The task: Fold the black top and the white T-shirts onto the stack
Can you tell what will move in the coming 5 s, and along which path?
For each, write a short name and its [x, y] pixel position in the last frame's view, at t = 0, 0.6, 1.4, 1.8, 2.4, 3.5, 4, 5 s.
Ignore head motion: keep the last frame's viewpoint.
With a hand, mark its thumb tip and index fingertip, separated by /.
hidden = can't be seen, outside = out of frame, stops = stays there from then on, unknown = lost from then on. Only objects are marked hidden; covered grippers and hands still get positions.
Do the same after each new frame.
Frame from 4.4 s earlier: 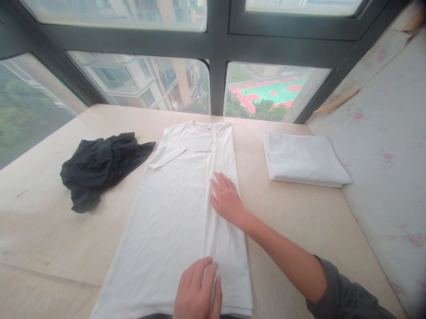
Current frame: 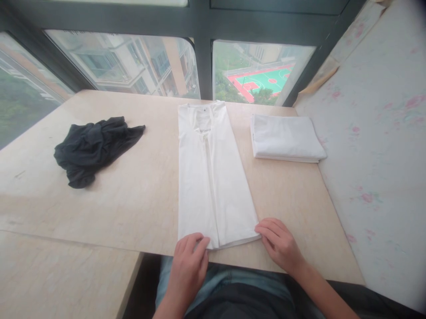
white T-shirt: [213, 177] [213, 178] [211, 179] [212, 192] [211, 191] [218, 210] [217, 186] [214, 182]
left hand: [203, 249]/[210, 241] [203, 249]/[210, 241] [207, 259]/[207, 244] [186, 274]/[202, 263] [190, 268]/[200, 246] unknown
right hand: [265, 235]/[254, 231] [264, 236]/[252, 237] [237, 262]/[228, 237] [256, 269]/[240, 256] [256, 268]/[244, 259] [297, 261]/[288, 260] [244, 164]/[244, 162] [244, 226]/[235, 208]

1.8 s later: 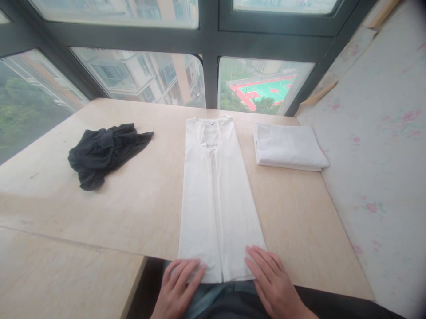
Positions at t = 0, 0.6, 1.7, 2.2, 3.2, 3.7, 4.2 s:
white T-shirt: [216, 197] [216, 196] [223, 214] [221, 192] [219, 187] [223, 201] [224, 201]
left hand: [190, 279]/[206, 268] [193, 273]/[204, 251] unknown
right hand: [260, 278]/[243, 262] [260, 276]/[248, 266] [303, 267]/[293, 266] [248, 171]/[248, 168] [248, 232]/[240, 213] [255, 272]/[246, 246] [270, 260]/[256, 255]

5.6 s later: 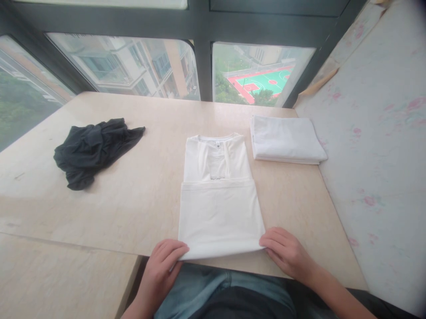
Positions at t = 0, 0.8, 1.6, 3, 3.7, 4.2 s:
white T-shirt: [219, 199] [212, 181] [212, 182] [216, 187] [292, 127] [280, 134]
left hand: [180, 257]/[189, 252] [181, 159]/[179, 153] [204, 175]/[201, 162] [195, 179]/[193, 174] [262, 126]/[261, 121] [261, 142]/[250, 132]
right hand: [269, 247]/[261, 248] [239, 150]/[239, 139] [223, 169]/[224, 157] [247, 174]/[243, 170] [328, 120]/[325, 114] [308, 148]/[303, 137]

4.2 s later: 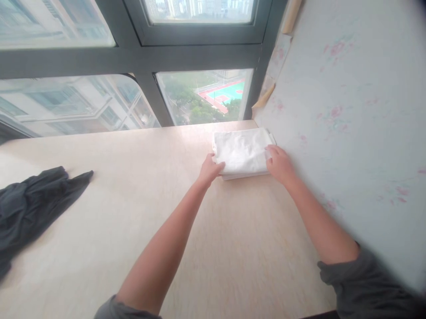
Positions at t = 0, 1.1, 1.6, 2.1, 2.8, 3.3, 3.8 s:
black sleeveless top: [32, 209] [32, 209] [32, 209] [15, 221] [143, 226] [180, 238] [173, 255]
left hand: [226, 164]/[216, 154] [201, 197]/[204, 192] unknown
right hand: [271, 160]/[265, 149] [251, 197]/[245, 183] [214, 220]/[203, 212] [218, 214]/[210, 204] [225, 209]/[222, 202] [225, 241]/[219, 230] [249, 264]/[241, 252]

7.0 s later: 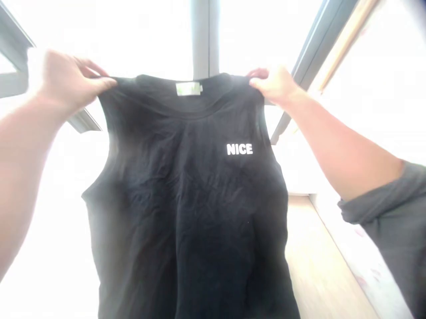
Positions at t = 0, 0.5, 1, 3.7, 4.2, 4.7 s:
black sleeveless top: [193, 217] [202, 228] [202, 228] hidden hidden [189, 207]
left hand: [117, 81]/[110, 84] [164, 170]/[159, 166] outside/[118, 314] unknown
right hand: [249, 87]/[244, 84] [238, 152]/[232, 145] [288, 272]/[277, 258] unknown

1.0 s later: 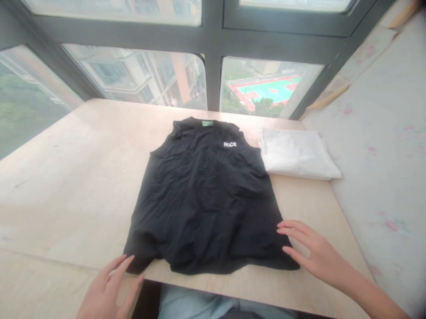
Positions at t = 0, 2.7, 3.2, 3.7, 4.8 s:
black sleeveless top: [206, 199] hidden hidden [193, 179] [199, 196]

